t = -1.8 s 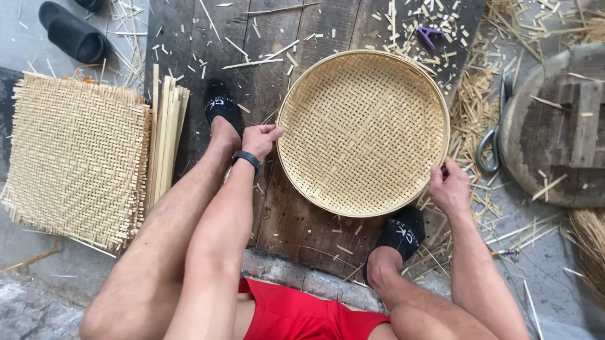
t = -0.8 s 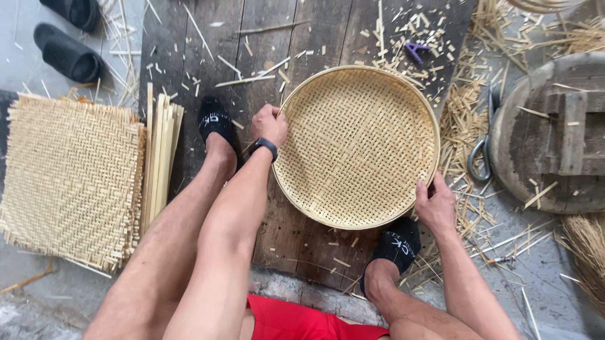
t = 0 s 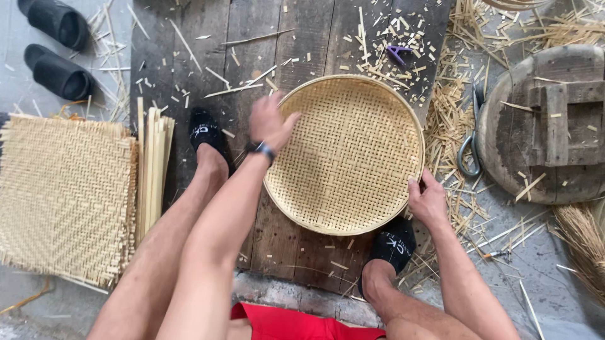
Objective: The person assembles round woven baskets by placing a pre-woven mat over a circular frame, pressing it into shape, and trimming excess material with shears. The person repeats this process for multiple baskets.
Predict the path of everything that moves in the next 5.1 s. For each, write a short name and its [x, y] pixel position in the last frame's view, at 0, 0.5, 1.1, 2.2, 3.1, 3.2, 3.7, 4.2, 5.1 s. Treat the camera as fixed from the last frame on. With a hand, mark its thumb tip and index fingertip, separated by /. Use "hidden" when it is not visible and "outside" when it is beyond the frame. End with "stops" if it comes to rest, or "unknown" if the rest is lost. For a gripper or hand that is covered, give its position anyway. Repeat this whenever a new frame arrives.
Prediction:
round woven bamboo basket: [343, 155] [347, 167] [358, 169] [378, 169] outside outside outside stops
round wooden mold: [552, 125] [552, 125] [552, 125] [552, 125] [552, 125] [552, 125] [552, 125] outside [429, 177]
left hand: [300, 115]/[279, 91] [333, 89]/[331, 85] [366, 91]/[367, 85] [407, 95]/[405, 80] [282, 11]/[290, 19] outside/[305, 11] [405, 185]/[404, 182] [428, 201]/[423, 197] [365, 155]/[358, 150]
right hand: [411, 180]/[413, 167] [428, 190]/[431, 175] [458, 194]/[461, 176] [489, 202]/[494, 187] [485, 196]/[487, 189] [487, 198]/[490, 192] [604, 188]/outside outside [515, 187]/[502, 182]

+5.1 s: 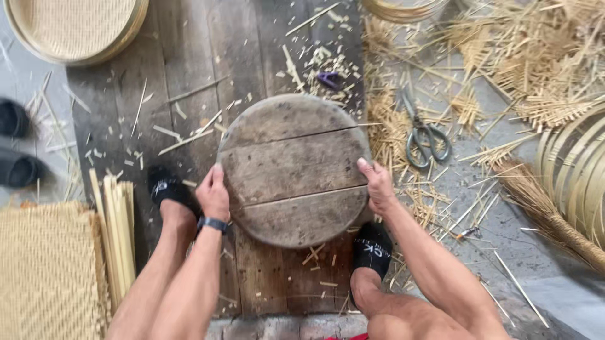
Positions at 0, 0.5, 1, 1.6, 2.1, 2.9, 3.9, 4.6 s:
round wooden mold: [294, 171] [293, 156] [293, 156] [293, 156] [293, 156] [293, 156] hidden hidden
square woven bamboo mat: [49, 274] [49, 274] [22, 282] outside outside outside [267, 177] [261, 165]
left hand: [217, 164]/[217, 161] [103, 265]/[65, 263] [94, 291]/[57, 295] [42, 315]/[37, 318] [64, 295]/[23, 302] outside [196, 201]/[183, 201] [174, 216]/[170, 219]
right hand: [362, 161]/[355, 160] [339, 240]/[343, 239] [331, 235]/[333, 231] [331, 243]/[332, 241] [320, 248]/[321, 245] [368, 211]/[353, 210] [282, 209]/[285, 177] [265, 214]/[264, 182]

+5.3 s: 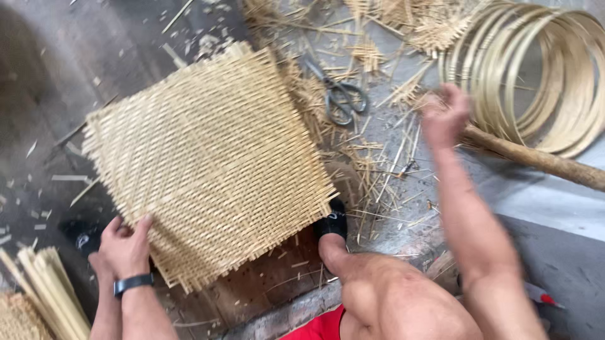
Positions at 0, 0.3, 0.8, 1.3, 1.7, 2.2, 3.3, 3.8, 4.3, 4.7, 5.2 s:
bamboo hoop: hidden [570, 84] outside [161, 80] [225, 145] [286, 230] [268, 255] [299, 306] [63, 230] [153, 86] [181, 213]
left hand: [145, 219]/[123, 213] [143, 220]/[87, 234] [131, 166]/[128, 158] [47, 228]/[71, 208] [70, 278]/[106, 261] [69, 222]/[129, 243] [46, 268]/[122, 272] outside/[104, 326] outside outside outside
right hand: [432, 97]/[441, 85] [509, 111]/[528, 99] [511, 87]/[499, 84] [322, 138]/[333, 80] [195, 15]/outside [106, 252]/[186, 164] [141, 255]/[204, 152] [72, 297]/[166, 227] outside outside [220, 11]/outside

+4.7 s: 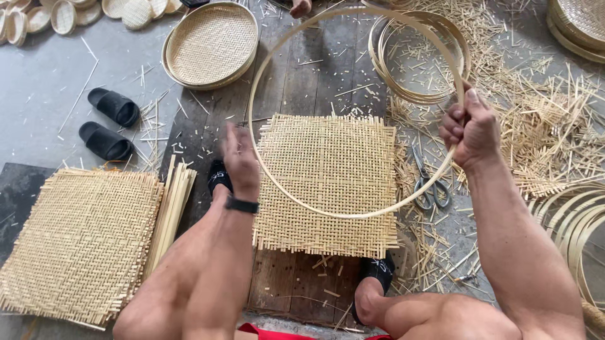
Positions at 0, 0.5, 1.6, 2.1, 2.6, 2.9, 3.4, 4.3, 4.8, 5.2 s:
square woven bamboo mat: [326, 185] [326, 185] [326, 185] [326, 185] [326, 185] [326, 185] [326, 185] [326, 185] [326, 185] [312, 180]
bamboo hoop: [356, 111] [354, 157] [347, 140] [326, 133] [316, 155] [317, 178] [312, 182] [311, 179] [311, 174] [310, 173]
left hand: [243, 133]/[236, 124] [276, 104]/[288, 119] [231, 139]/[257, 139] [226, 149]/[237, 164] [233, 160]/[232, 156] [252, 176]/[248, 163] [250, 186]/[245, 180] [248, 181]/[245, 178] [248, 175]/[244, 174] [296, 244]/[301, 195]
right hand: [470, 90]/[454, 82] [435, 87]/[430, 85] [447, 80]/[434, 109] [428, 115]/[418, 106] [396, 159]/[398, 154] [383, 186]/[385, 183] [378, 186]/[381, 183] [375, 183]/[379, 181] [379, 181]/[380, 180] [314, 245]/[307, 199]

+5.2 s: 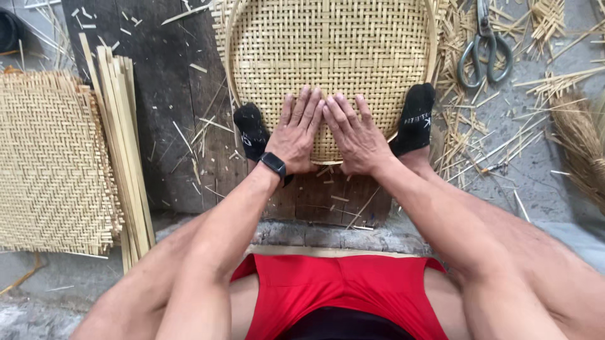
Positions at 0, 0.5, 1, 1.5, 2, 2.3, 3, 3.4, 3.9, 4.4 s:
square woven bamboo mat: [331, 66] [330, 60] [334, 38] [337, 37] [329, 46] [328, 46] [322, 46] [315, 45] [323, 40] [322, 28]
bamboo hoop: [331, 64] [330, 56] [334, 42] [337, 45] [328, 52] [326, 51] [323, 50] [316, 49] [323, 43] [323, 32]
left hand: [317, 163]/[320, 100] [311, 143]/[320, 97] [322, 158]/[323, 88] outside outside outside outside outside outside outside
right hand: [339, 161]/[329, 105] [339, 146]/[329, 103] [346, 112]/[340, 71] outside outside outside [435, 27]/[432, 24] [428, 44]/[429, 45] outside outside

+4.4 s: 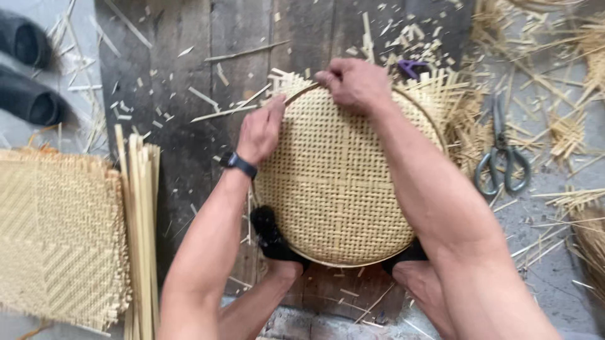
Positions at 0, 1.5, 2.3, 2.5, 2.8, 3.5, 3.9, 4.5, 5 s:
square woven bamboo mat: [348, 173] [345, 167] [343, 167] [340, 154] [340, 153] [339, 159] [336, 153] [349, 154] [347, 184]
bamboo hoop: [348, 173] [345, 167] [343, 169] [340, 154] [340, 154] [339, 159] [336, 153] [345, 167] [347, 179]
left hand: [280, 96]/[285, 92] [260, 118]/[269, 125] [288, 225]/[285, 217] [293, 237]/[317, 225] [289, 229]/[312, 220] [297, 226]/[299, 227] [236, 127]/[234, 138] [181, 135]/[228, 117] [275, 164]/[270, 154]
right hand: [317, 78]/[330, 83] [413, 59]/[410, 78] [436, 233]/[422, 229] [393, 242]/[373, 232] [388, 226]/[384, 224] [513, 178]/[492, 180] [462, 142]/[458, 146] outside/[543, 147] [427, 177]/[427, 168]

